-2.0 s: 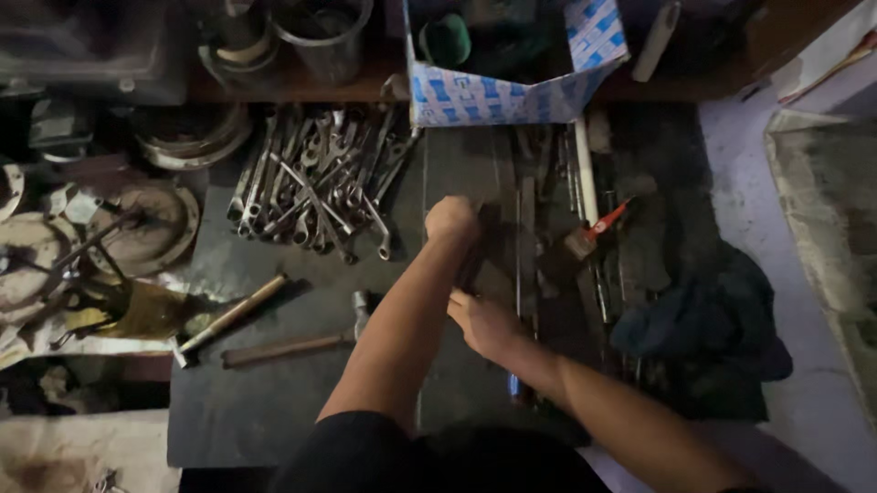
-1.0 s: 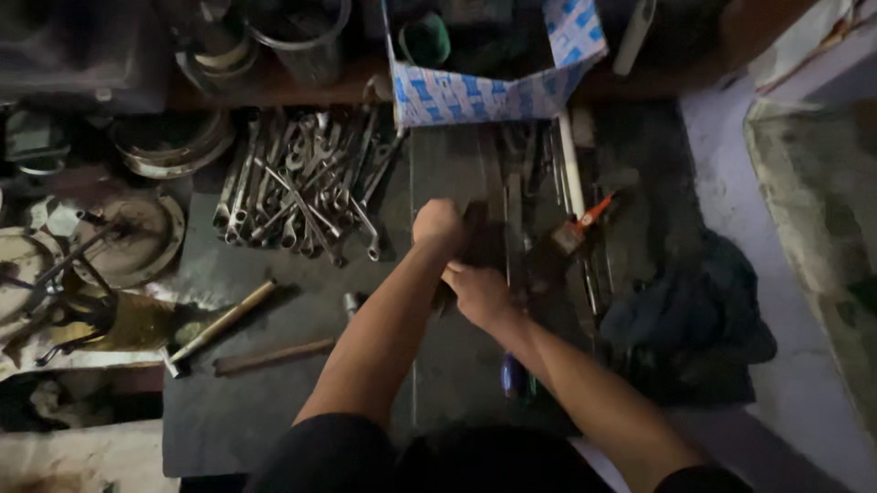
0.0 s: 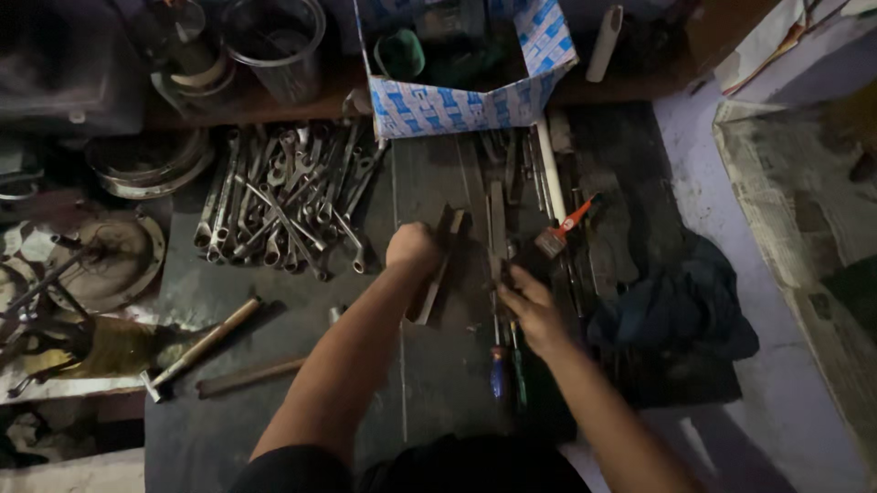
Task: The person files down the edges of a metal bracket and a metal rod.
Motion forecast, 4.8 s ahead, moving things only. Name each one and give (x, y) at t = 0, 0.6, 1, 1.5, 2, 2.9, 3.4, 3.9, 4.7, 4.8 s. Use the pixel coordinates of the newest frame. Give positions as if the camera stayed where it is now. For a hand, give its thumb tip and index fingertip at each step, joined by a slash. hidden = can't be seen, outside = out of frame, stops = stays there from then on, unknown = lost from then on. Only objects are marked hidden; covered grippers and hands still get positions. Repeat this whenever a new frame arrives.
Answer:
rusty metal angle bracket: (438, 267) (424, 250) (440, 261) (439, 258) (440, 261) (439, 270) stops
small file with wooden handle: (493, 271) (478, 283) (484, 275) (504, 270) (462, 257) (442, 280) (442, 274) (455, 261) (493, 239) (495, 244)
left hand: (433, 247)/(430, 243) (424, 263)/(424, 257) (431, 271)/(434, 263) (430, 273)/(423, 276) (427, 283)/(428, 284) (412, 311)/(417, 284) (415, 290)/(418, 276) (412, 289)/(411, 280) (415, 315)/(414, 299) (404, 311)/(406, 301)
right hand: (501, 290)/(502, 266) (494, 288)/(478, 259) (496, 286)/(485, 260) (501, 277)/(497, 274) (464, 266)/(464, 236) (466, 281)/(442, 269) (457, 278)/(444, 269) (469, 275)/(450, 260) (510, 260)/(513, 231) (522, 273)/(528, 245)

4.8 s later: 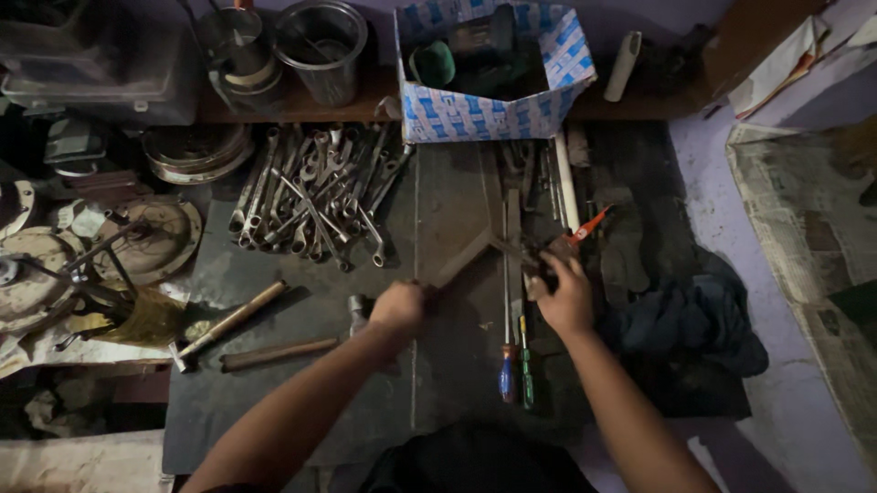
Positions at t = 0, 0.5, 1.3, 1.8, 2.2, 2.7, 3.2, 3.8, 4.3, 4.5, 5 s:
rusty metal angle bracket: (454, 273) (434, 233) (478, 224) (474, 225) (467, 228) (473, 234) (475, 237) (474, 235) (463, 211) (462, 208) (484, 224)
small file with wooden handle: (513, 252) (451, 251) stops
long tapered metal file: (514, 237) (514, 237) (514, 237) (505, 248) (513, 219) (465, 214) (458, 200) (462, 209) (473, 209) (473, 206) (458, 234)
blue and red handled screwdriver: (507, 352) (507, 352) (506, 361) (466, 358) stops
left hand: (422, 310)/(424, 301) (447, 242)/(438, 231) (497, 228)/(484, 203) (486, 234)/(493, 219) (483, 237)/(488, 221) (492, 237)/(490, 234) (494, 236)/(492, 237) (498, 233)/(491, 231) (490, 210)/(476, 207) (489, 206)/(477, 208) (495, 219)/(475, 207)
right hand: (537, 280)/(544, 254) (529, 295)/(537, 286) (509, 305)/(527, 294) (506, 298)/(517, 282) (526, 275)/(532, 243) (511, 290)/(494, 245) (497, 265)/(485, 225) (500, 275)/(491, 236) (497, 253)/(489, 220) (495, 243)/(487, 214) (497, 277)/(499, 239)

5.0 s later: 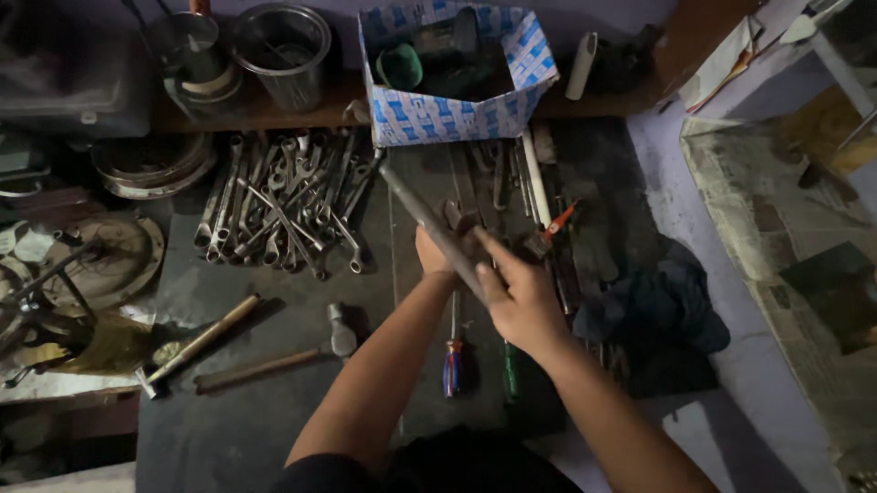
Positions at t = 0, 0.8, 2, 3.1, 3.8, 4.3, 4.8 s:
rusty metal angle bracket: (459, 222) (415, 224) (521, 262) (568, 260) (585, 282) (575, 284) (473, 236)
long tapered metal file: (437, 233) (465, 238) (405, 259) (406, 266) (406, 266) (406, 266) (402, 255)
wide dark flat file: (470, 199) (470, 199) (470, 199) (474, 209) (476, 213) (473, 214) (453, 231)
blue and red handled screwdriver: (452, 346) (452, 346) (452, 346) (452, 346) (441, 310) (440, 311) (400, 355)
left hand: (469, 217)/(449, 206) (432, 232)/(412, 192) (409, 295)/(391, 274) (493, 289)/(471, 256) (500, 287)/(466, 257) (483, 276)/(462, 248) (428, 307)/(420, 295)
right hand: (478, 272)/(477, 235) (466, 273)/(473, 255) (557, 238)/(552, 238) (605, 242)/(603, 243) (619, 266)/(614, 269) (609, 271)/(609, 273) (468, 216)/(471, 220)

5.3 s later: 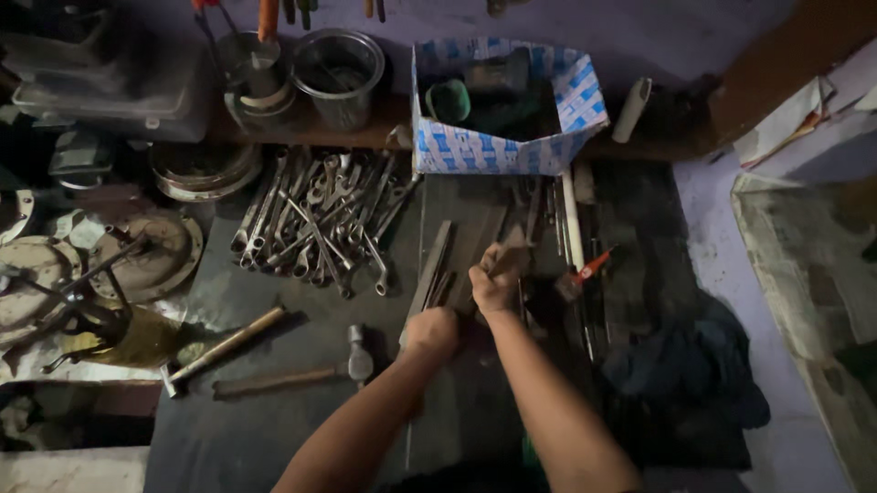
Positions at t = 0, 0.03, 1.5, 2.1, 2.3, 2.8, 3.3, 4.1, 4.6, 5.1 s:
rusty metal angle bracket: (507, 256) (505, 253) (481, 271) (480, 266) (529, 266) (546, 271) (526, 248) (474, 268) (454, 255) (488, 245)
wide dark flat file: (478, 257) (478, 256) (480, 245) (484, 242) (474, 257) (475, 256) (461, 295) (453, 300) (467, 285) (469, 296)
left hand: (449, 327)/(447, 331) (449, 325)/(447, 329) (439, 334)/(441, 335) (438, 330)/(440, 333) (448, 336)/(447, 337) (471, 329)/(459, 300) (426, 344)/(422, 339) (424, 357)/(419, 347) (426, 368)/(427, 356) (431, 365)/(424, 358)
right hand: (479, 267)/(494, 268) (479, 261)/(493, 261) (457, 277)/(464, 272) (462, 283)/(466, 282) (503, 266)/(519, 256) (512, 276)/(526, 263) (494, 252)/(509, 243) (455, 283)/(464, 280) (447, 259)/(455, 238) (479, 278)/(482, 240)

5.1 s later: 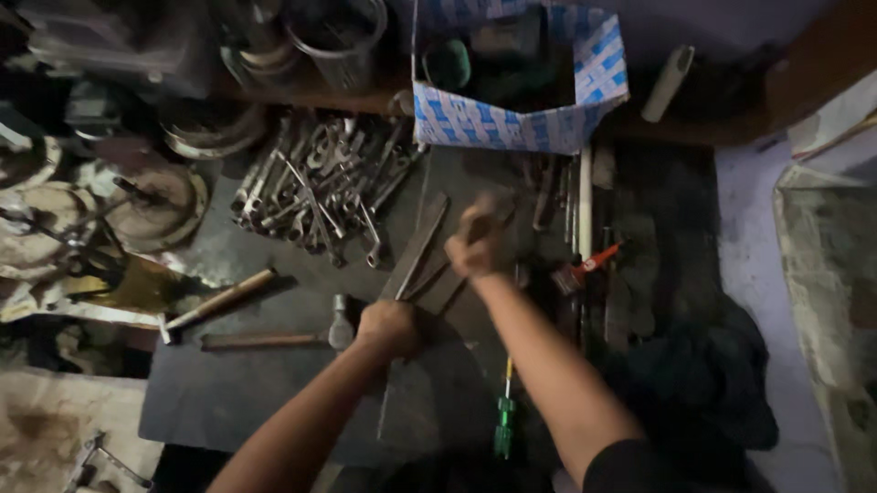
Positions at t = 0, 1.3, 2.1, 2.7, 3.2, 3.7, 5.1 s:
rusty metal angle bracket: (482, 223) (450, 220) (483, 216) (529, 288) (531, 310) (527, 306) (488, 294)
wide dark flat file: (456, 277) (455, 258) (450, 271) (461, 265) (453, 260) stops
left hand: (412, 344)/(407, 336) (403, 336)/(399, 330) (408, 328)/(408, 325) (449, 318)/(442, 305) (480, 305)/(480, 324) (489, 306)/(487, 324) (467, 280)/(470, 269)
right hand: (470, 258)/(475, 217) (434, 229)/(446, 211) (488, 213)/(479, 208) (572, 290)/(570, 280) (576, 298)/(576, 284) (564, 278)/(546, 281) (481, 304)/(498, 284)

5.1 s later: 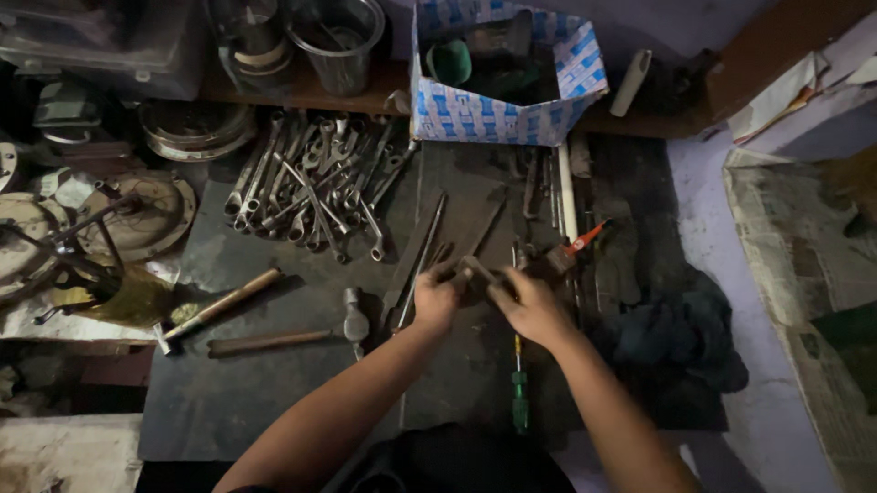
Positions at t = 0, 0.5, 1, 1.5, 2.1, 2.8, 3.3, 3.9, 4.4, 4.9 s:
rusty metal angle bracket: (491, 279) (487, 267) (488, 274) (497, 273) (485, 285) (506, 262) (514, 265) (503, 260) (498, 269) (507, 280)
wide dark flat file: (478, 237) (454, 250) (450, 259) stops
left hand: (468, 270)/(468, 260) (428, 286)/(424, 272) (415, 290)/(416, 272) (424, 310)/(407, 279) (419, 298)/(405, 276) (406, 304)/(400, 284) (413, 301)/(406, 275) stops
right hand: (490, 287)/(500, 268) (473, 263)/(478, 248) (469, 262)/(479, 262) (465, 265)/(476, 264) (448, 270)/(462, 275) (468, 249)/(484, 253) (474, 249)/(489, 252) (459, 247)/(481, 251) (452, 260)/(482, 264) (447, 272)/(477, 266)

